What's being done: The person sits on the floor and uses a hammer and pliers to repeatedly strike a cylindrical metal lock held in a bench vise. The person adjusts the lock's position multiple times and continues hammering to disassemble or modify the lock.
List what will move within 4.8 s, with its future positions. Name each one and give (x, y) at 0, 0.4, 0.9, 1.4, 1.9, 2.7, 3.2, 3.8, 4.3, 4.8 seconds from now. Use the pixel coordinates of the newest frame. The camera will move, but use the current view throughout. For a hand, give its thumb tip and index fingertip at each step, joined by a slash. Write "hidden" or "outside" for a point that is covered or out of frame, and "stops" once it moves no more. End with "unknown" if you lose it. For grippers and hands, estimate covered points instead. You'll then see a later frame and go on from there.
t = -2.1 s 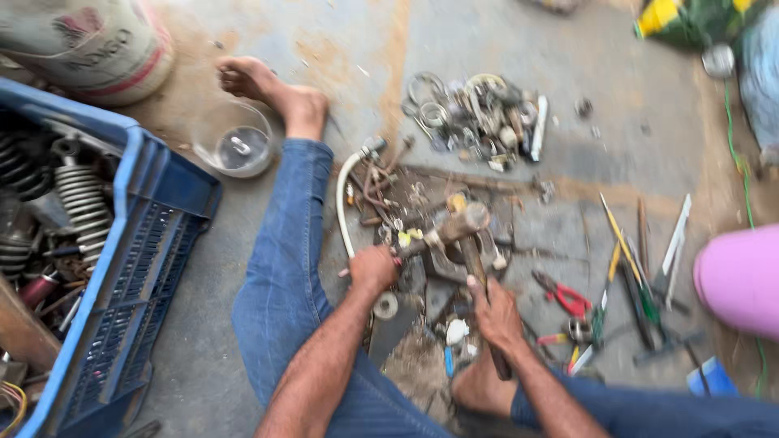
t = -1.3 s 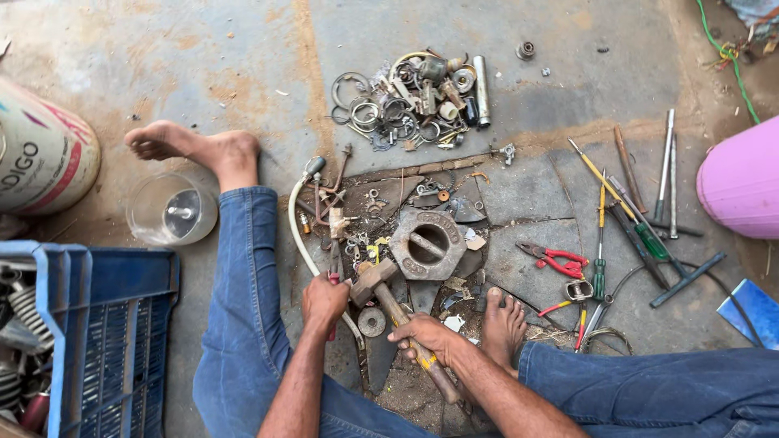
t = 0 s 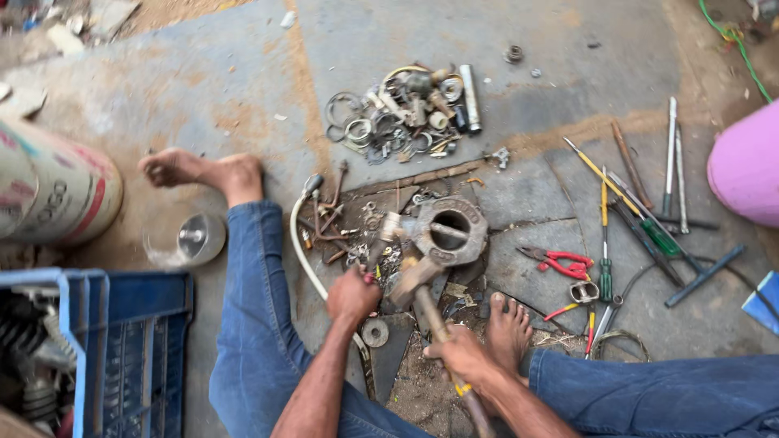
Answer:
wooden-handled hammer: (432, 322) (495, 263) (448, 273) (482, 241) (584, 158) (627, 157) (543, 172) (493, 236) (462, 263) (499, 279)
pink-handled pliers: (370, 270) (389, 284) (392, 291) (387, 273) (383, 282) (385, 280) (382, 274) (381, 279) (383, 269) (363, 259)
cylindrical metal lock: (389, 227) (425, 251) (426, 248) (427, 245) (421, 257) (422, 254) (418, 253) (417, 255) (417, 248) (411, 227)
left hand: (368, 285)/(366, 281) (387, 294)/(377, 290) (394, 288)/(380, 284) (397, 284)/(381, 280) (378, 286)/(374, 284) (387, 283)/(374, 279) (375, 280)/(371, 279) (371, 278)/(369, 277) (367, 261)/(365, 259) (364, 272)/(346, 264)
right hand: (429, 350)/(437, 347) (473, 305)/(488, 304) (453, 300)/(458, 284) (486, 290)/(480, 276) (550, 222)/(528, 228) (510, 277)/(512, 271) (557, 227)/(545, 240) (503, 259)/(511, 292) (455, 277)/(469, 282) (481, 298)/(491, 306)

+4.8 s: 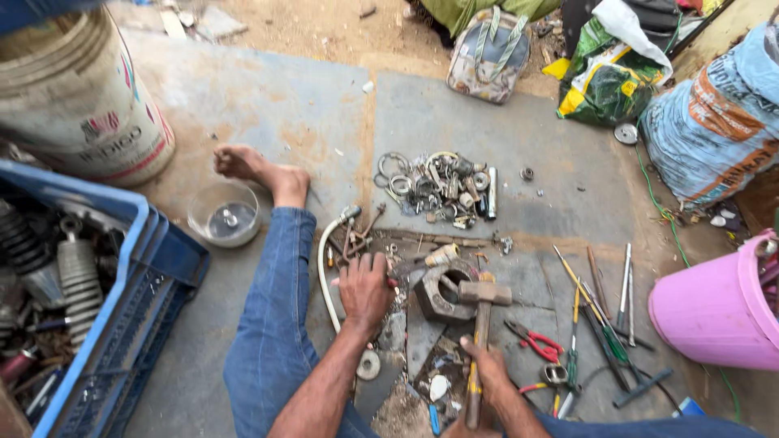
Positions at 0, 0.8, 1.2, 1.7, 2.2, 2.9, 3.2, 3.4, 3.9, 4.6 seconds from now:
wooden-handled hammer: (481, 331) (468, 335) (451, 346) (450, 327) (450, 327) (450, 327) (450, 327) (450, 327) (474, 326) (431, 272)
pink-handled pliers: (394, 270) (398, 280) (386, 274) (410, 287) (417, 290) (418, 301) (405, 293) (397, 295) (389, 299) (383, 297)
cylindrical metal lock: (442, 255) (447, 286) (420, 278) (468, 289) (477, 294) (477, 294) (445, 273) (432, 276) (425, 280) hidden
left hand: (390, 282)/(380, 269) (406, 285)/(395, 270) (397, 277)/(385, 269) (403, 285)/(400, 274) (407, 292)/(409, 271) (406, 310)/(407, 289) (397, 305)/(391, 294) (387, 310)/(380, 296) (382, 314)/(377, 296) (380, 302)/(375, 294)
right hand: (463, 343)/(469, 353) (448, 344)/(462, 360) (444, 344)/(458, 345) (477, 305)/(479, 271) (488, 302)/(487, 283) (487, 301)/(489, 280) (482, 317)/(493, 315) (447, 342)/(447, 346) (465, 320)/(465, 328) (443, 311)/(456, 302)

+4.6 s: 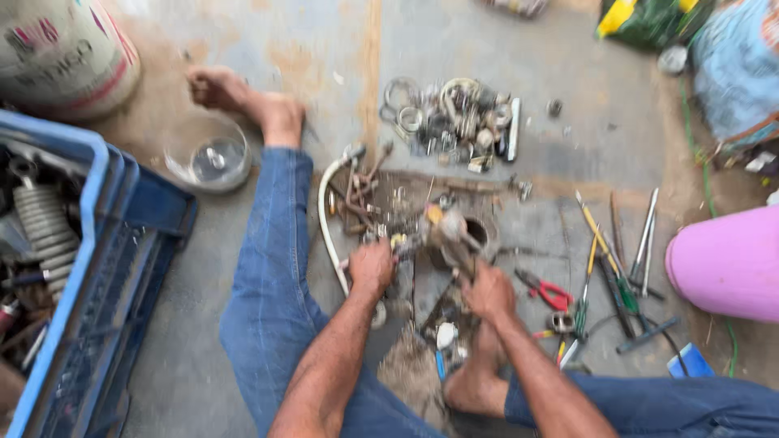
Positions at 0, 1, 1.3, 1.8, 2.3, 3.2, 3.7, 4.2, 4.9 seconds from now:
wooden-handled hammer: (463, 255) (499, 221) (447, 254) (494, 251) (524, 246) (500, 243) (527, 240) (532, 253) (495, 265)
left hand: (389, 261)/(383, 252) (397, 266)/(387, 258) (398, 268)/(387, 258) (394, 265)/(385, 257) (392, 259)/(383, 246) (398, 249)/(392, 235) (390, 242)/(391, 236) (391, 252)/(395, 243) (396, 235)/(396, 227)
right hand: (458, 277)/(472, 267) (515, 245)/(519, 244) (462, 274)/(478, 277) (499, 271)/(506, 258) (505, 259)/(510, 263) (483, 267)/(494, 255) (499, 263)/(509, 264) (501, 275)/(514, 274) (479, 278)/(494, 277)

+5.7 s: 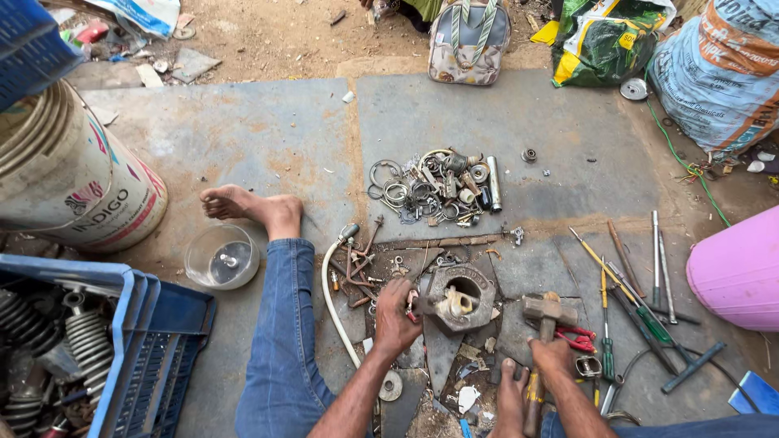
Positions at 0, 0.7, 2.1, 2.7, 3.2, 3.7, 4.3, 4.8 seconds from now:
wooden-handled hammer: (545, 343) (526, 356) (526, 356) (526, 356) (526, 356) (526, 356) (541, 333) (510, 264)
pink-handled pliers: (415, 303) (419, 319) (427, 332) (428, 347) (429, 352) (417, 337) (404, 334) (401, 339)
cylindrical metal lock: (456, 303) (471, 336) (483, 324) (484, 339) (475, 318) (442, 304) (425, 300) (427, 302)
left hand: (422, 307)/(412, 296) (430, 324)/(410, 308) (413, 345)/(426, 326) (421, 361)/(426, 349) (432, 379)/(425, 363) (432, 365)/(420, 346) (408, 358)/(406, 359) (406, 362)/(402, 364)
right hand: (527, 335)/(550, 342) (479, 358)/(483, 326) (492, 339)/(490, 289) (509, 348)/(495, 318) (489, 321)/(493, 309) (448, 290)/(450, 288) (524, 327)/(532, 342) (494, 292)/(509, 283)

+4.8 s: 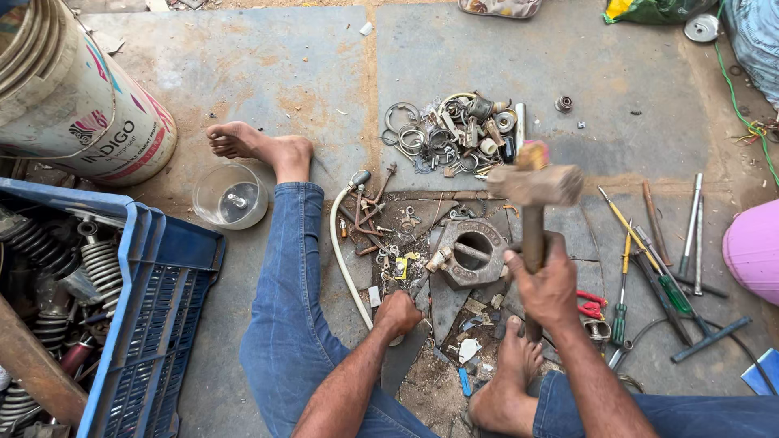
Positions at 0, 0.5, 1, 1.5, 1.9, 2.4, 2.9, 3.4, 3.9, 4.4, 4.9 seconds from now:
wooden-handled hammer: (533, 227) (477, 264) (491, 265) (480, 251) (495, 260) (542, 290) (554, 306) (565, 293) stops
pink-handled pliers: (410, 293) (411, 300) (412, 297) (408, 272) (411, 296) (416, 279) (415, 275) (426, 275) (441, 290) (458, 306) (459, 316)
cylindrical metal lock: (439, 258) (440, 268) (440, 267) (434, 245) (441, 266) (436, 269) (430, 279) (429, 241) (465, 269) (486, 260) (483, 258)
left hand: (414, 315)/(410, 317) (417, 320)/(409, 316) (409, 316)/(407, 310) (407, 303)/(404, 300) (421, 315)/(409, 309) (438, 285)/(421, 276) (437, 275)/(425, 270) (457, 283)/(436, 289) (457, 295)/(454, 263) (469, 327)/(473, 314) (473, 334)/(474, 328)
right hand: (511, 257)/(529, 247) (479, 291)/(493, 283) (487, 287)/(507, 293) (479, 282)/(490, 281) (492, 270)/(493, 288) (524, 278)/(528, 286) (539, 308)/(546, 317) (477, 261)/(485, 241) (464, 284)/(476, 245) (482, 274)/(491, 242) (494, 264)/(498, 249)

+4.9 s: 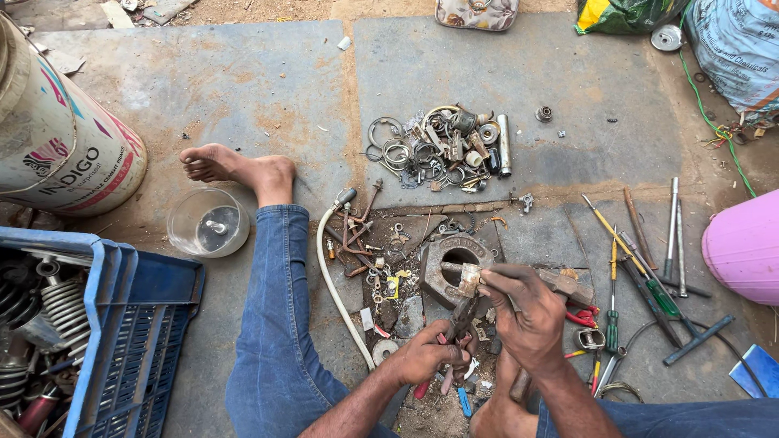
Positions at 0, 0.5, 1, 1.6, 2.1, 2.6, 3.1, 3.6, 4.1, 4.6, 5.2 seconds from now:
pink-handled pliers: (450, 338) (454, 334) (448, 326) (445, 325) (432, 321) (432, 320) (454, 359) (456, 361) (453, 362) (453, 360) (438, 338)
cylindrical metal lock: (471, 280) (468, 275) (465, 273) (467, 282) (455, 326) (456, 310) (481, 287) (482, 292) (482, 293) (481, 298) (468, 333)
left hand: (466, 356)/(466, 350) (465, 351)/(464, 341) (463, 343)/(459, 338) (457, 340)/(452, 332) (446, 321)/(443, 304) (453, 321)/(448, 299) (460, 371)/(471, 373) (460, 378)/(487, 380) (457, 376)/(472, 374) (459, 378)/(481, 376) (470, 358)/(474, 325)
right hand: (482, 288)/(485, 274) (490, 281)/(487, 274) (480, 290)/(489, 280) (493, 289)/(481, 310) (478, 335)/(469, 326) (482, 323)/(474, 335) (491, 295)/(478, 268) (492, 298)/(485, 278) (509, 286)/(487, 278) (503, 298)/(485, 277) (487, 345)/(470, 298)

